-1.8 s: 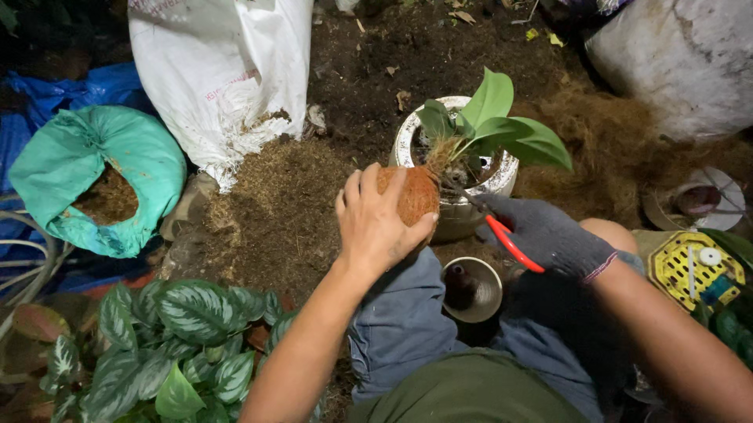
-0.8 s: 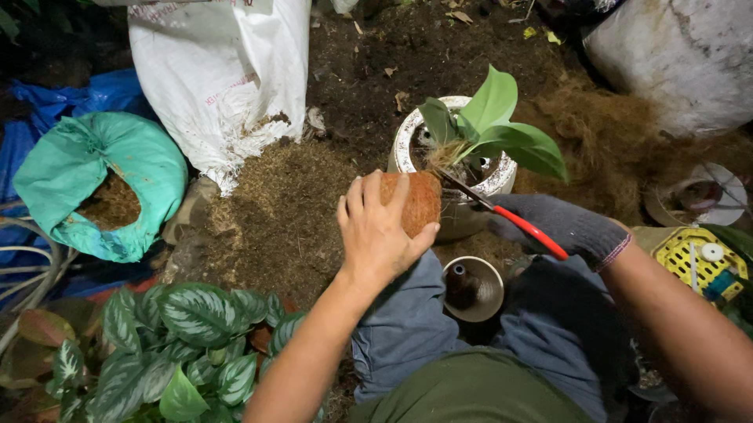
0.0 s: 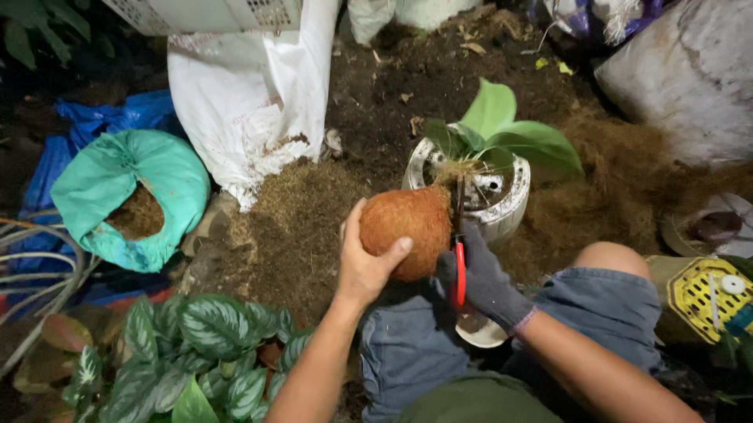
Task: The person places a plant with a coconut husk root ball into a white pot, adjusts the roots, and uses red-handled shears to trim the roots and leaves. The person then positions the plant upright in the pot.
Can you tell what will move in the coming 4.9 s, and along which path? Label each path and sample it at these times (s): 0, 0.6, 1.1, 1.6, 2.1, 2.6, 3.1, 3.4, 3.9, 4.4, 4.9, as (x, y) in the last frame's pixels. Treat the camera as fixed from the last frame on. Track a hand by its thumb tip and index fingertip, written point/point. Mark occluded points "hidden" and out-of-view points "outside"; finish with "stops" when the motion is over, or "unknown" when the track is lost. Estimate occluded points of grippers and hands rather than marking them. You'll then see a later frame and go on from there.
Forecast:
leafy plant with coconut husk root ball: (414, 228) (408, 214) (404, 214) (407, 216) (413, 219) (417, 221) (419, 228) (422, 230) (428, 236) (427, 237) (416, 231)
red-handled shears: (459, 242) (488, 232) (485, 237) (486, 235) (483, 240) (485, 239) (501, 234) (512, 248) (503, 251) (506, 251) (459, 251)
left hand: (409, 241)/(362, 196) (410, 222)/(383, 170) (396, 209)/(384, 178) (401, 216)/(389, 180) (410, 227)/(395, 186) (418, 237)/(402, 193) (415, 248)/(400, 205) (425, 256)/(408, 213) (436, 263)/(420, 217) (431, 266)/(415, 222) (405, 241)/(379, 201)
right hand: (440, 253)/(455, 219) (488, 265)/(479, 231) (484, 256)/(470, 239) (481, 255)/(472, 227) (468, 255)/(474, 213) (476, 254)/(477, 224) (508, 256)/(493, 244) (525, 281)/(496, 248) (502, 268)/(492, 234) (509, 269)/(495, 240) (442, 261)/(453, 231)

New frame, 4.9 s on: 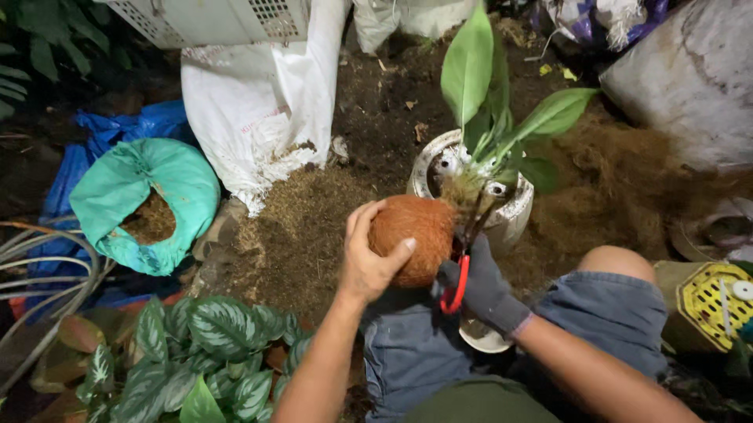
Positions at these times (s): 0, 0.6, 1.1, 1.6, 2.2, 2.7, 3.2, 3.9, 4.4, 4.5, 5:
leafy plant with coconut husk root ball: (419, 234) (411, 241) (399, 231) (400, 242) (411, 251) (409, 244) (405, 231) (399, 240) (397, 237) (397, 235) (375, 229)
red-handled shears: (464, 254) (457, 259) (466, 274) (461, 273) (450, 268) (455, 264) (495, 243) (482, 196) (482, 230) (459, 232) (470, 208)
left hand: (408, 243)/(382, 204) (446, 198)/(418, 158) (398, 180)/(394, 158) (398, 192)/(395, 188) (408, 215)/(407, 208) (397, 196)/(399, 190) (386, 163)/(374, 149) (396, 197)/(389, 162) (420, 202)/(399, 181) (418, 198)/(403, 190) (395, 196)/(389, 173)
right hand: (446, 264)/(457, 234) (431, 264)/(448, 239) (451, 287)/(439, 267) (487, 253)/(437, 289) (468, 242)/(421, 272) (475, 243)/(428, 267) (469, 247)/(485, 226) (452, 199)/(473, 186) (468, 229)/(460, 231) (436, 245)/(445, 239) (466, 230)/(468, 193)

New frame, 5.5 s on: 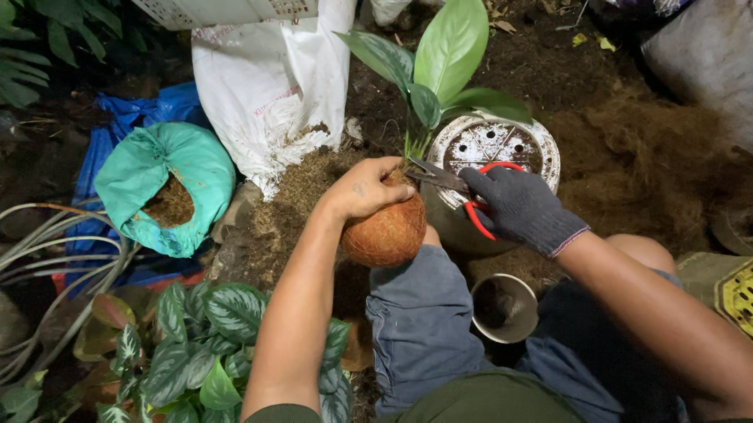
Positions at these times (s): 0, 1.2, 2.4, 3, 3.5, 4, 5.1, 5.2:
leafy plant with coconut husk root ball: (386, 222) (408, 238) (421, 230) (424, 237) (427, 231) (431, 231) (440, 247) (444, 251)
red-handled shears: (468, 190) (477, 230) (490, 186) (512, 212) (515, 211) (512, 212) (525, 235) (529, 238)
left hand: (410, 193)/(412, 174) (425, 205)/(407, 173) (429, 186)/(411, 163) (448, 192)/(447, 162) (440, 168)/(437, 163) (438, 166)/(434, 165) (441, 212)/(416, 160) (445, 216)/(420, 167)
right hand: (474, 208)/(463, 176) (452, 243)/(455, 242) (468, 213)/(469, 190) (500, 229)/(502, 194) (505, 227)/(505, 205) (512, 230)/(521, 209) (521, 258)/(521, 223) (534, 260)/(530, 231)

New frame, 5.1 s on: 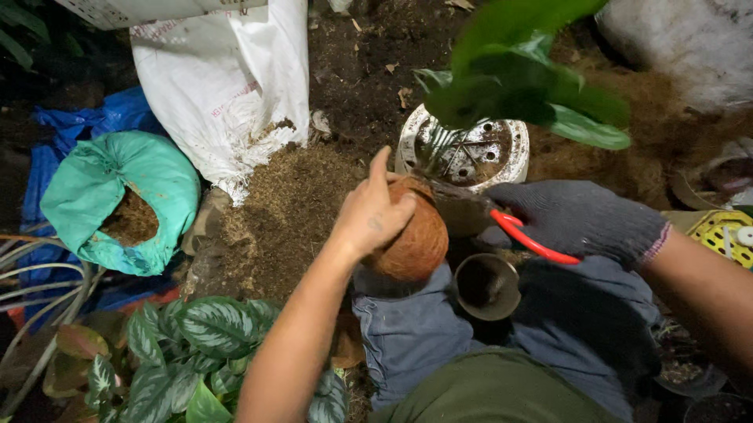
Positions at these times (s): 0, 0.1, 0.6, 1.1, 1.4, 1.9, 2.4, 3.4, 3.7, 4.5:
leafy plant with coconut husk root ball: (412, 231) (416, 235) (419, 235) (420, 233) (408, 225) (388, 222) (393, 220) (394, 223) (395, 224) (379, 208)
red-handled shears: (493, 211) (498, 214) (501, 201) (502, 202) (463, 241) (438, 220) (449, 217) (454, 190) (453, 187) (455, 216)
left hand: (410, 196)/(381, 145) (414, 200)/(385, 152) (418, 205)/(393, 161) (417, 200)/(391, 164) (413, 196)/(400, 172) (408, 183)/(378, 157) (384, 157)/(376, 157) (376, 161)/(369, 150) (376, 162)/(372, 152) (362, 155)/(345, 124)
right hand: (491, 235)/(489, 200) (504, 235)/(498, 207) (525, 234)/(488, 199) (498, 223)/(490, 183) (442, 266)/(468, 212) (420, 244)/(436, 210) (434, 237)/(439, 189) (467, 216)/(474, 187) (469, 211)/(478, 188) (446, 235)/(451, 187)

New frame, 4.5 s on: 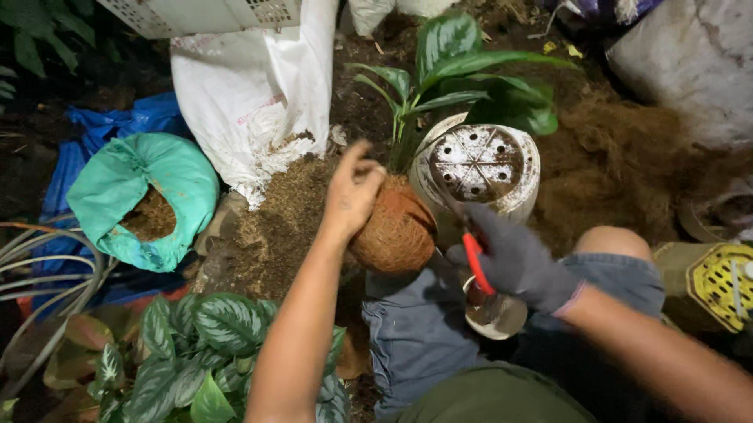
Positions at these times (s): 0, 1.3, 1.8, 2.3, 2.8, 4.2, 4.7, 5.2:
leafy plant with coconut husk root ball: (394, 223) (371, 235) (367, 237) (370, 240) (372, 243) (373, 247) (370, 248) (357, 256)
red-handled shears: (467, 234) (449, 227) (443, 200) (462, 203) (446, 207) (439, 213) (440, 220) (440, 243)
left hand: (381, 173)/(366, 143) (388, 194)/(371, 178) (388, 211)/(366, 163) (393, 213)/(371, 162) (396, 214)/(377, 163) (398, 218)/(374, 162) (394, 212)/(362, 160) (355, 223)/(356, 206)
right hand: (458, 252)/(464, 207) (447, 240)/(444, 206) (457, 215)/(437, 185) (467, 221)/(449, 186) (452, 222)/(432, 190) (449, 225)/(427, 193) (437, 235)/(430, 197) (429, 259)/(433, 236)

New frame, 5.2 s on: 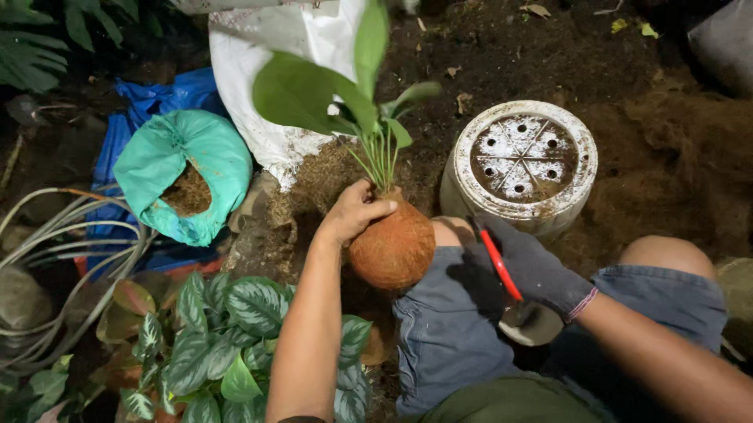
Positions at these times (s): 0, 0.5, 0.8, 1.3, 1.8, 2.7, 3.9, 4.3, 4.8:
leafy plant with coconut husk root ball: (392, 239) (405, 229) (419, 249) (421, 245) (426, 246) (425, 246) (423, 246) (423, 246) (428, 249)
red-handled shears: (482, 233) (461, 240) (476, 275) (480, 273) (522, 240) (512, 221) (521, 241) (517, 217) (500, 211)
left hand: (391, 205)/(394, 185) (401, 192)/(412, 186) (458, 207)/(447, 195) (433, 186)/(424, 188) (429, 175)/(420, 181) (404, 166)/(400, 160) (428, 183)/(427, 179) (425, 178)/(424, 174) (435, 182)/(435, 176)
right hand: (469, 250)/(475, 224) (444, 258)/(469, 216) (448, 287)/(477, 245) (456, 289)/(476, 245) (523, 258)/(515, 219) (513, 233)/(506, 200) (519, 260)/(513, 217) (524, 231)/(505, 196) (513, 230)/(491, 190)

